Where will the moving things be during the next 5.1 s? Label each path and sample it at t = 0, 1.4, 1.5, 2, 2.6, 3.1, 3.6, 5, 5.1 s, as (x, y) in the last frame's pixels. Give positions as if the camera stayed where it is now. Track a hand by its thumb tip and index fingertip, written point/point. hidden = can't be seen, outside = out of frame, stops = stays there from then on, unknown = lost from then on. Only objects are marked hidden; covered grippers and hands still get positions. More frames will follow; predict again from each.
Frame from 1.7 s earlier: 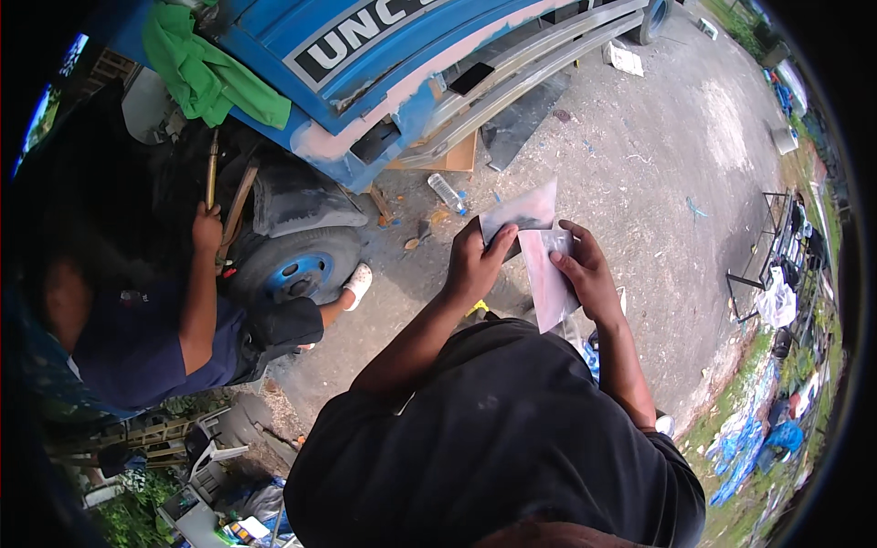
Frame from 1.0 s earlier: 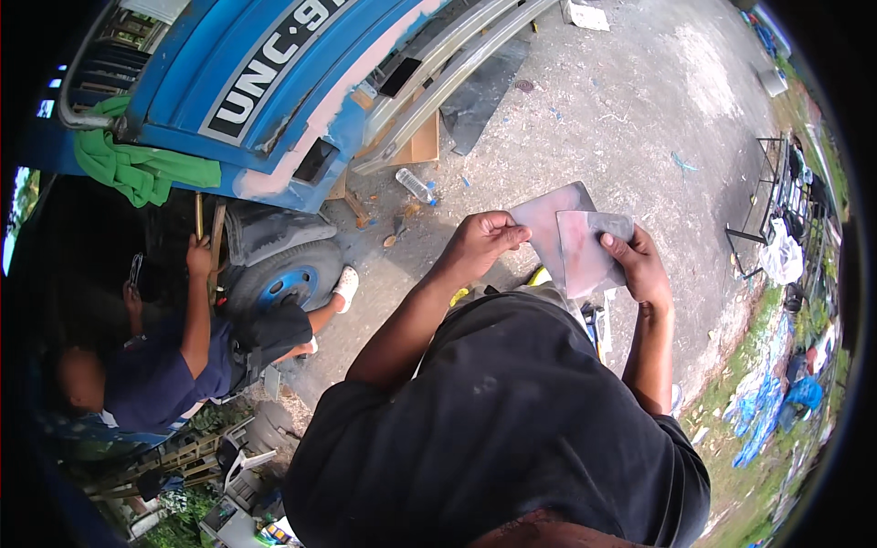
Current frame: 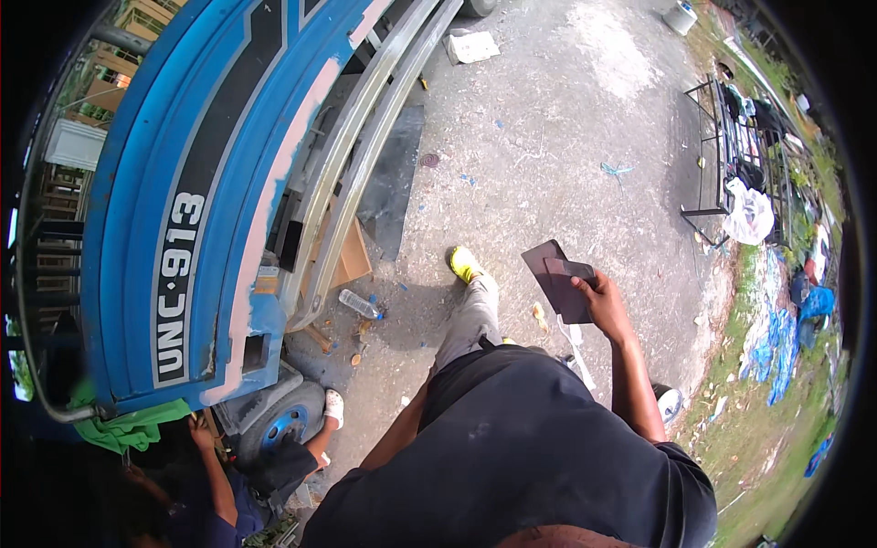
metal putty spreader with pink residue and dark patch: (545, 270) (621, 131) (618, 132) (587, 59) outside outside outside outside outside
metal putty spreader with pink-streaked edge: (570, 290) (628, 143) (625, 142) (597, 72) outside outside outside outside outside
right hand: (574, 278)/(573, 277) (627, 130)/(631, 135) (626, 131)/(629, 134) (621, 120)/(621, 120) outside outside outside outside outside

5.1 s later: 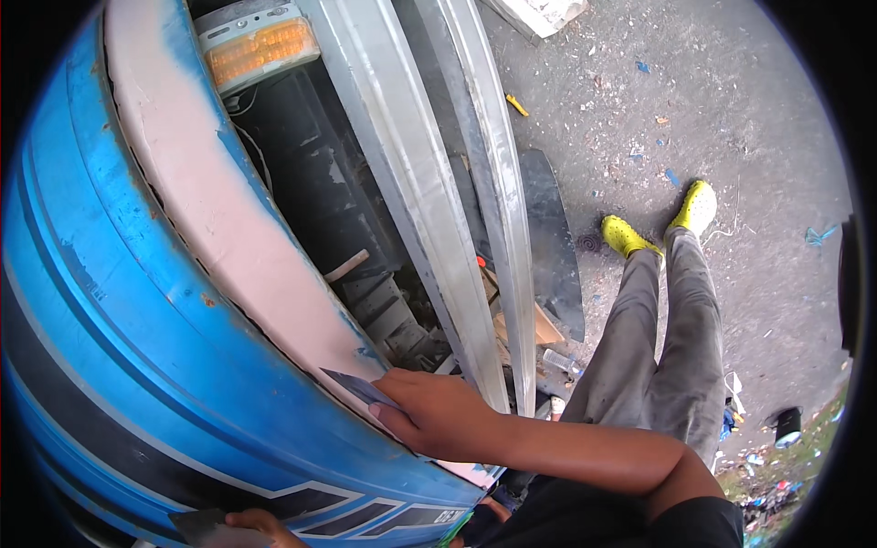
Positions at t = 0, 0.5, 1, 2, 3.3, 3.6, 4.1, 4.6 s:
metal putty spreader with pink residue and dark patch: (362, 390) (326, 377) (330, 381) (637, 271) (698, 275) (761, 308) hidden hidden
metal putty spreader with pink-streaked edge: (217, 530) (205, 524) (203, 523) (213, 533) (225, 520) (237, 519) (500, 310) hidden
left hand: (234, 524)/(212, 525) (236, 521)/(215, 523) (235, 521)/(214, 522) (225, 524)/(206, 524) (235, 514)/(195, 511) (236, 514)/(196, 499) (599, 392)/(561, 262) unknown
right hand: (377, 412)/(378, 393) (342, 397)/(340, 380) (347, 400)/(343, 381) (638, 264)/(638, 273) (703, 273)/(696, 282) (768, 305)/(772, 298) unknown

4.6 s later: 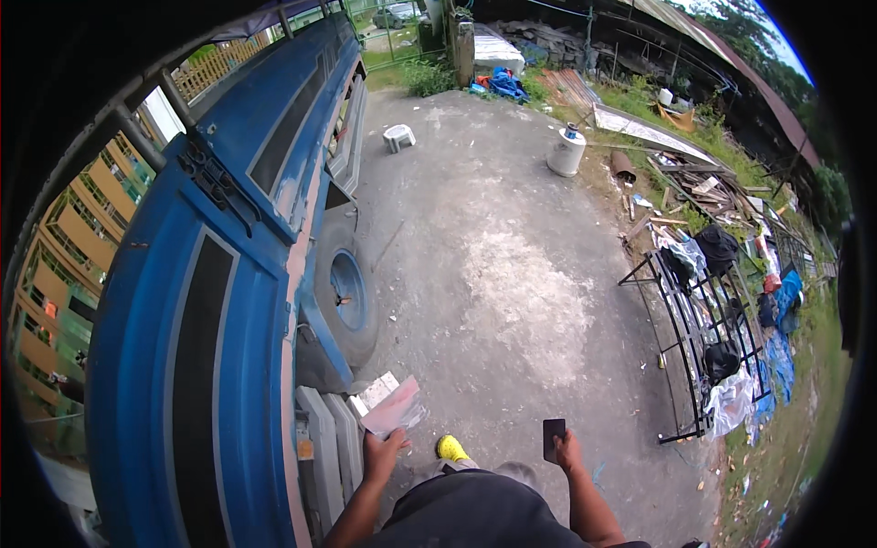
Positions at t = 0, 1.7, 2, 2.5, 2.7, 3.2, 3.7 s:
metal putty spreader with pink residue and dark patch: (554, 440) (501, 140) (489, 127) (475, 111) (493, 103) (544, 99) (555, 84)
metal putty spreader with pink-streaked edge: (395, 410) (489, 159) (473, 136) (472, 120) (488, 109) (519, 96) (533, 89)
left hand: (400, 430)/(390, 413) (498, 151)/(492, 158) (482, 129)/(470, 139) (469, 112)/(470, 119) (486, 102)/(488, 108) (516, 90)/(519, 96) (531, 86)/(531, 87)
right hand: (555, 437)/(560, 433) (506, 135)/(507, 138) (497, 118)/(498, 122) (513, 124)/(514, 121) (513, 107)/(512, 97) (549, 103)/(549, 102) (558, 85)/(558, 86)

